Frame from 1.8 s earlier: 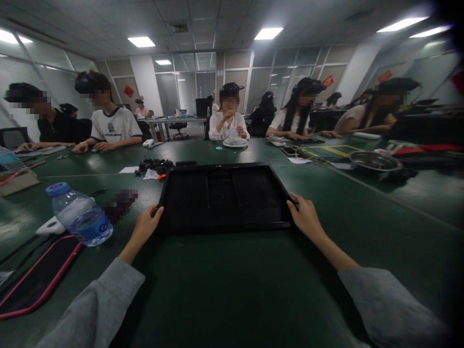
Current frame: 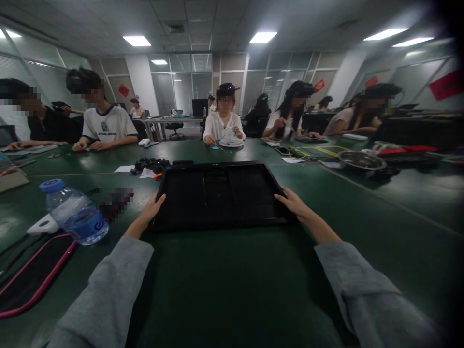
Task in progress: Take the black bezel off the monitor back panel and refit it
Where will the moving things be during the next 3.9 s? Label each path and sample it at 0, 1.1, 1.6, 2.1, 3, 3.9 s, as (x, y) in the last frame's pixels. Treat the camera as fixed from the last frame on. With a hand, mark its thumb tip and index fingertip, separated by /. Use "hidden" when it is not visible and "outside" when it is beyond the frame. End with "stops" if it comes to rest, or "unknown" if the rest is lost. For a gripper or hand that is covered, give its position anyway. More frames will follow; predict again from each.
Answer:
black rectangular monitor bezel: (221, 196) hidden (356, 189) (313, 163) (221, 196) (222, 198)
black monitor back panel: (221, 197) hidden (356, 191) (353, 194) stops
left hand: (164, 194)/(163, 192) (154, 196)/(158, 197) (154, 196)/(158, 197) (155, 196)/(159, 197) (160, 199)/(162, 203) (183, 214)/(181, 203)

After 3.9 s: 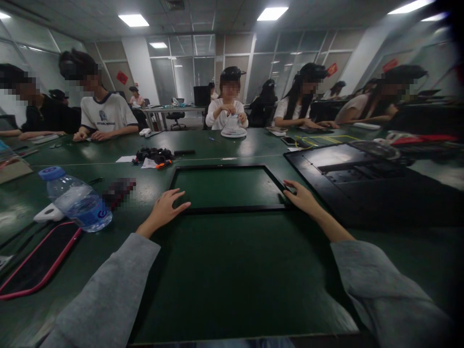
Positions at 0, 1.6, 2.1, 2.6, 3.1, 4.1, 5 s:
black rectangular monitor bezel: (226, 189) (209, 127) (220, 138) (238, 169) (226, 182) stops
black monitor back panel: (366, 184) (308, 180) (223, 185) (226, 181) stops
left hand: (186, 203)/(184, 193) (173, 186)/(171, 187) (174, 187)/(167, 186) (187, 200)/(180, 194) (186, 209)/(180, 205) (168, 190)/(163, 189) (190, 200)/(193, 188)
right hand: (284, 191)/(282, 182) (309, 208)/(357, 205) (280, 189)/(280, 178) (302, 176)/(298, 171) (286, 184)/(284, 175) (287, 185)/(286, 176) (262, 190)/(265, 173)

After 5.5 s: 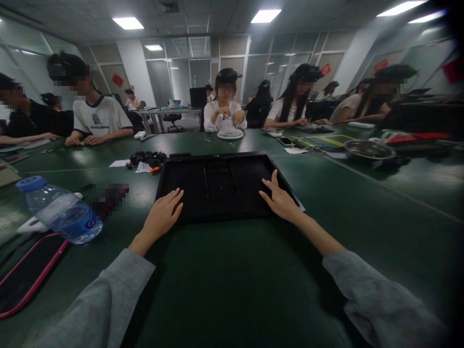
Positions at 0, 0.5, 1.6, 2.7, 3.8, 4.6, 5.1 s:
black rectangular monitor bezel: (222, 189) (222, 188) (222, 188) (221, 196) (364, 180) (293, 147) (232, 165)
black monitor back panel: (222, 189) (222, 189) (222, 189) (221, 197) (364, 182) (365, 186) (365, 186)
left hand: (182, 205)/(184, 192) (182, 204)/(181, 188) (165, 194)/(166, 190) (155, 194)/(155, 195) (155, 195)/(159, 196) (158, 196)/(162, 197) (163, 193)/(164, 192)
right hand: (260, 192)/(276, 169) (262, 193)/(261, 177) (282, 183)/(281, 171) (285, 191)/(283, 181) (401, 205)/(447, 206) (315, 183)/(340, 162) (313, 180)/(317, 168)

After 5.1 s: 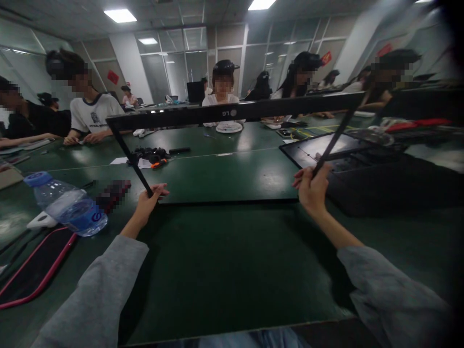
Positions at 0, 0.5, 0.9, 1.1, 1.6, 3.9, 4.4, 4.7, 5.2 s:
black rectangular monitor bezel: (231, 157) (228, 156) (227, 156) (224, 157) (222, 182) (224, 176) (223, 150) (214, 139) (227, 156)
black monitor back panel: (359, 174) (359, 174) (359, 174) (359, 174) (359, 174) hidden hidden hidden (225, 177)
left hand: (164, 186)/(166, 186) (167, 186)/(168, 195) (166, 186)/(169, 191) (165, 186)/(162, 186) (163, 191)/(163, 191) (182, 202)/(180, 200) (173, 192)/(172, 192) (170, 189)/(169, 189) (174, 192)/(170, 190)
right hand: (309, 168)/(313, 157) (288, 178)/(293, 172) (287, 181)/(290, 173) (286, 181)/(289, 171) (285, 186)/(283, 182) unknown

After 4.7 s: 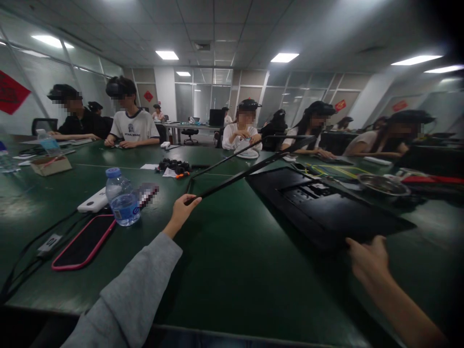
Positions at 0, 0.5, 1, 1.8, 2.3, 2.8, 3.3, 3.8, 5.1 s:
black rectangular monitor bezel: (243, 164) (252, 180) (250, 192) (245, 196) (241, 198) (240, 199) (241, 199) (241, 198) (238, 203)
left hand: (200, 199)/(196, 199) (203, 203)/(198, 200) (207, 214)/(202, 209) (192, 199)/(189, 196) (186, 198)/(184, 198) (187, 198)/(184, 199) (191, 197)/(185, 188) (210, 210)/(208, 195) (184, 197)/(182, 196)

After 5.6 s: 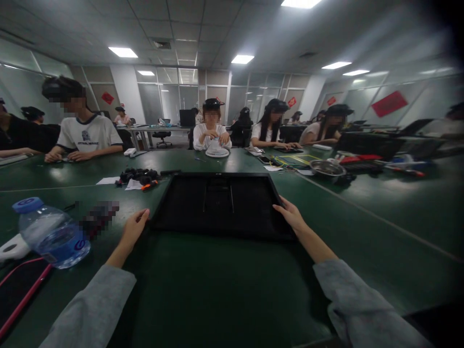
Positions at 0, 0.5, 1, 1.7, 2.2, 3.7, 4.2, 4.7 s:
black rectangular monitor bezel: (220, 205) (299, 192) (326, 184) (219, 182) (209, 202) (210, 205) (207, 181) (207, 163)
black monitor back panel: (220, 206) (299, 195) (317, 198) (317, 198) (317, 198) (317, 198) hidden hidden
left hand: (149, 210)/(149, 211) (149, 211)/(150, 211) (150, 210)/(151, 211) (153, 209)/(146, 200) (149, 213)/(149, 218) (174, 228)/(168, 225) (165, 215)/(161, 214) (158, 210)/(155, 210)
right hand: (274, 204)/(273, 194) (334, 217)/(358, 206) (344, 208)/(381, 204) (280, 196)/(295, 182) (263, 208)/(264, 195) unknown

